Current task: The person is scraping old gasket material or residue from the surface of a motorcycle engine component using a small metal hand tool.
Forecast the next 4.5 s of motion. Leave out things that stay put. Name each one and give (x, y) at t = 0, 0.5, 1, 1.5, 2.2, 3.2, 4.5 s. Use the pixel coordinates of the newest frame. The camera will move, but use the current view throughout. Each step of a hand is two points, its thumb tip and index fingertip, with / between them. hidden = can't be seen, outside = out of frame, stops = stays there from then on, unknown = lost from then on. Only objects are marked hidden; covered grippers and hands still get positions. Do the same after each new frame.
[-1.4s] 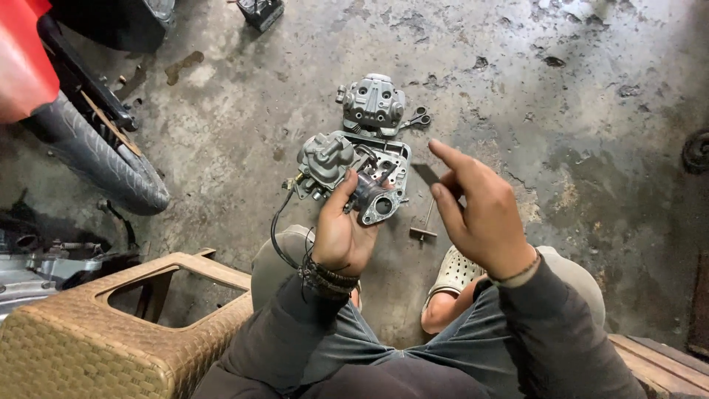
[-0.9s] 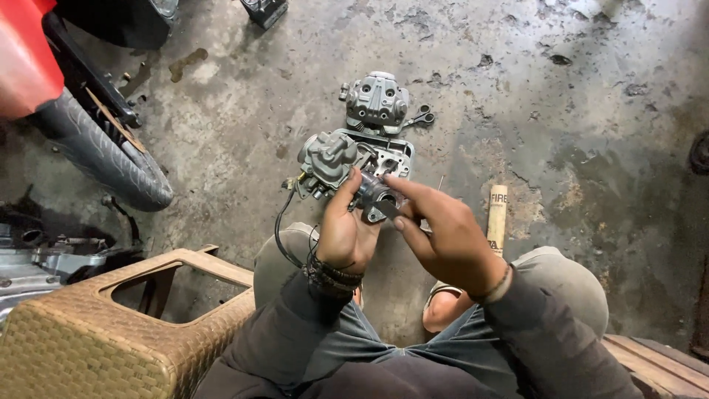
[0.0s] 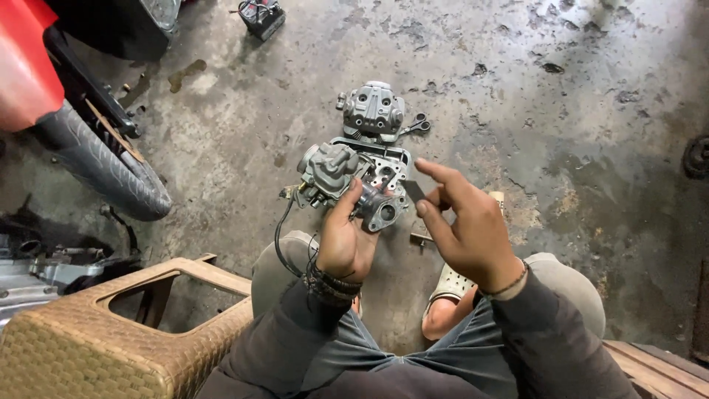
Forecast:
grey metal carburetor with intake flange and black hose: (345, 183) (332, 179) (329, 181) (328, 181) (329, 181) (334, 181) (335, 181)
small flat metal scraper blade: (414, 193) (396, 205) (398, 202) (389, 204) (391, 202) stops
left hand: (357, 178)/(374, 183) (341, 174)/(362, 175) (342, 177)/(360, 174) (339, 179)/(357, 173) (342, 179)/(362, 176) stops
right hand: (426, 203)/(419, 164) (414, 209)/(393, 179) (415, 207)/(400, 176) (404, 212)/(395, 177) (406, 213)/(398, 181) (411, 206)/(405, 175) (407, 210)/(399, 187)

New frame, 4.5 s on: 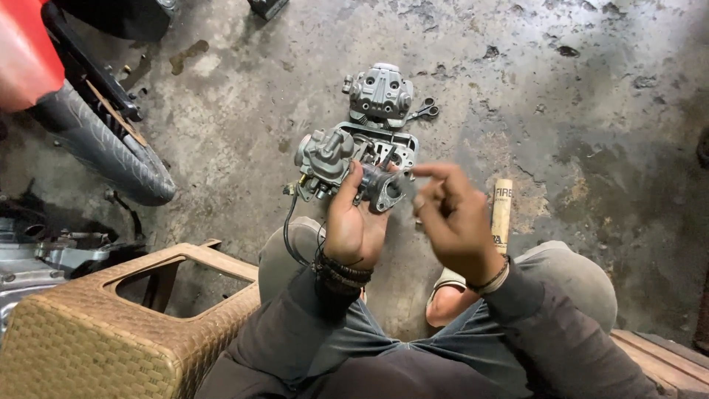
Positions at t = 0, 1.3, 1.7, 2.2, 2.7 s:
left hand: (356, 162)/(375, 161) (358, 161)/(380, 161) stops

